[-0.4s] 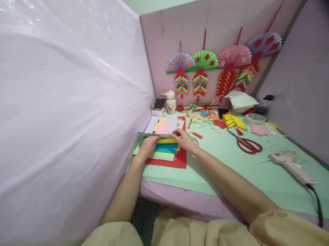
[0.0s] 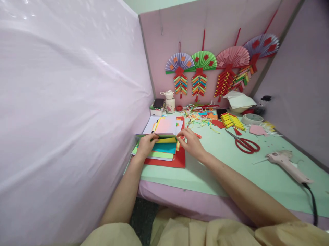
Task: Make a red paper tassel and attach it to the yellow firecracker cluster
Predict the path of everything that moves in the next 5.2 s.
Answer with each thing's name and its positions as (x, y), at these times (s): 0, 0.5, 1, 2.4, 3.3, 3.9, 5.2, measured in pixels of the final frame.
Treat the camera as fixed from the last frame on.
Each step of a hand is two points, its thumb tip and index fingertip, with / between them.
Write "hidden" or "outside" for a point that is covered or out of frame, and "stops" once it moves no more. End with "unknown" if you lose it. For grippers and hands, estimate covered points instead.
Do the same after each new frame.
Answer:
green paper sheet: hidden hidden hidden (163, 140) (159, 143) (154, 132) outside
stack of colored paper: (161, 133) (160, 134) (160, 133) (157, 134) (155, 136) (157, 142) (180, 139)
left hand: (157, 139)/(159, 138) (156, 137)/(159, 135) (156, 138)/(159, 137) (158, 144)/(160, 140) (159, 149)/(160, 146) (163, 152)/(164, 146) (194, 136)/(196, 137)
right hand: (179, 138)/(178, 138) (175, 153)/(173, 150) (173, 149)/(172, 150) (167, 146)/(170, 147) (162, 139)/(167, 139) (157, 116)/(162, 118) outside

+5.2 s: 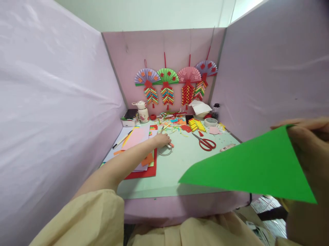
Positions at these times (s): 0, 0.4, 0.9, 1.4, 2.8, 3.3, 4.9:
green paper sheet: (257, 167) (251, 161) (186, 123) (181, 158) (183, 158) (185, 161) (184, 158)
thin white tape roll: (165, 149) (160, 133) (139, 125) hidden (145, 131) stops
red-handled scissors: (205, 142) (205, 142) (205, 142) (205, 142) (203, 141) (213, 140) (213, 140)
left hand: (166, 143)/(168, 144) (162, 128)/(164, 129) (142, 127)/(142, 129) unknown
right hand: (281, 127)/(283, 134) (252, 112)/(254, 119) (212, 104)/(211, 108) (199, 179)/(194, 182) (207, 144)/(204, 142) (197, 160)/(192, 153) (195, 183)/(190, 172)

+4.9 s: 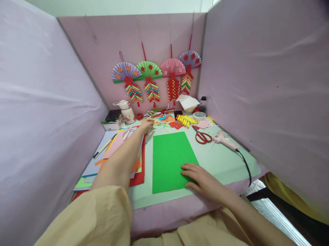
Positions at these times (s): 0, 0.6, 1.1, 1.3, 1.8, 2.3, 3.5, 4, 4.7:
left hand: (158, 122)/(157, 121) (167, 198)/(168, 177) (163, 190)/(165, 186) (162, 191)/(165, 186) (157, 187)/(160, 189) (159, 180)/(161, 183) (157, 180)/(156, 167) (166, 190)/(157, 165) (176, 181)/(175, 183)
right hand: (186, 186)/(180, 174) (193, 202)/(181, 177) (200, 180)/(196, 179) (201, 180)/(198, 181) (199, 178)/(198, 180) (198, 169)/(199, 173) (200, 171)/(203, 174) (200, 171)/(203, 174) (193, 181)/(191, 174)

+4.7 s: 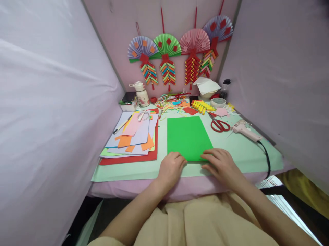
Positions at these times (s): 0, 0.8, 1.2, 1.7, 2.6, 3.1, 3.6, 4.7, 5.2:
left hand: (186, 162)/(185, 163) (179, 158)/(178, 162) (179, 156)/(176, 160) (178, 157)/(175, 161) (176, 155)/(173, 158) (177, 155)/(174, 154) (207, 178)/(199, 154) (203, 179)/(196, 154) (204, 180)/(193, 154)
right hand: (204, 164)/(202, 158) (206, 157)/(208, 161) (208, 155)/(211, 159) (211, 156)/(215, 160) (212, 153)/(217, 157) (211, 154)/(217, 157) (210, 153)/(211, 148) (200, 185)/(198, 155) (200, 183)/(197, 156)

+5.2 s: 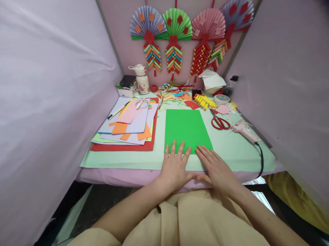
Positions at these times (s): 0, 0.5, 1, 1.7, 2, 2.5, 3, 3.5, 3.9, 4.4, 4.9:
left hand: (200, 174)/(191, 148) (199, 173)/(189, 148) (198, 173)/(186, 147) (189, 173)/(174, 144) (194, 177)/(191, 149) (195, 178)/(193, 150) (200, 174)/(194, 149) unknown
right hand: (195, 177)/(195, 150) (190, 179)/(188, 152) unknown

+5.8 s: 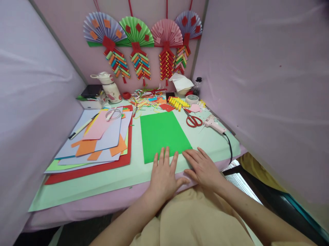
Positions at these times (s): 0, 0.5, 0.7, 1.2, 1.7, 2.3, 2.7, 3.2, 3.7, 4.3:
right hand: (185, 169)/(182, 153) (188, 164)/(189, 147) (181, 168)/(179, 153) (182, 167)/(179, 153) (183, 168)/(179, 153) (173, 166)/(166, 159) (174, 163)/(171, 162) (194, 156)/(189, 155) (198, 154)/(193, 151) (180, 169)/(174, 160)

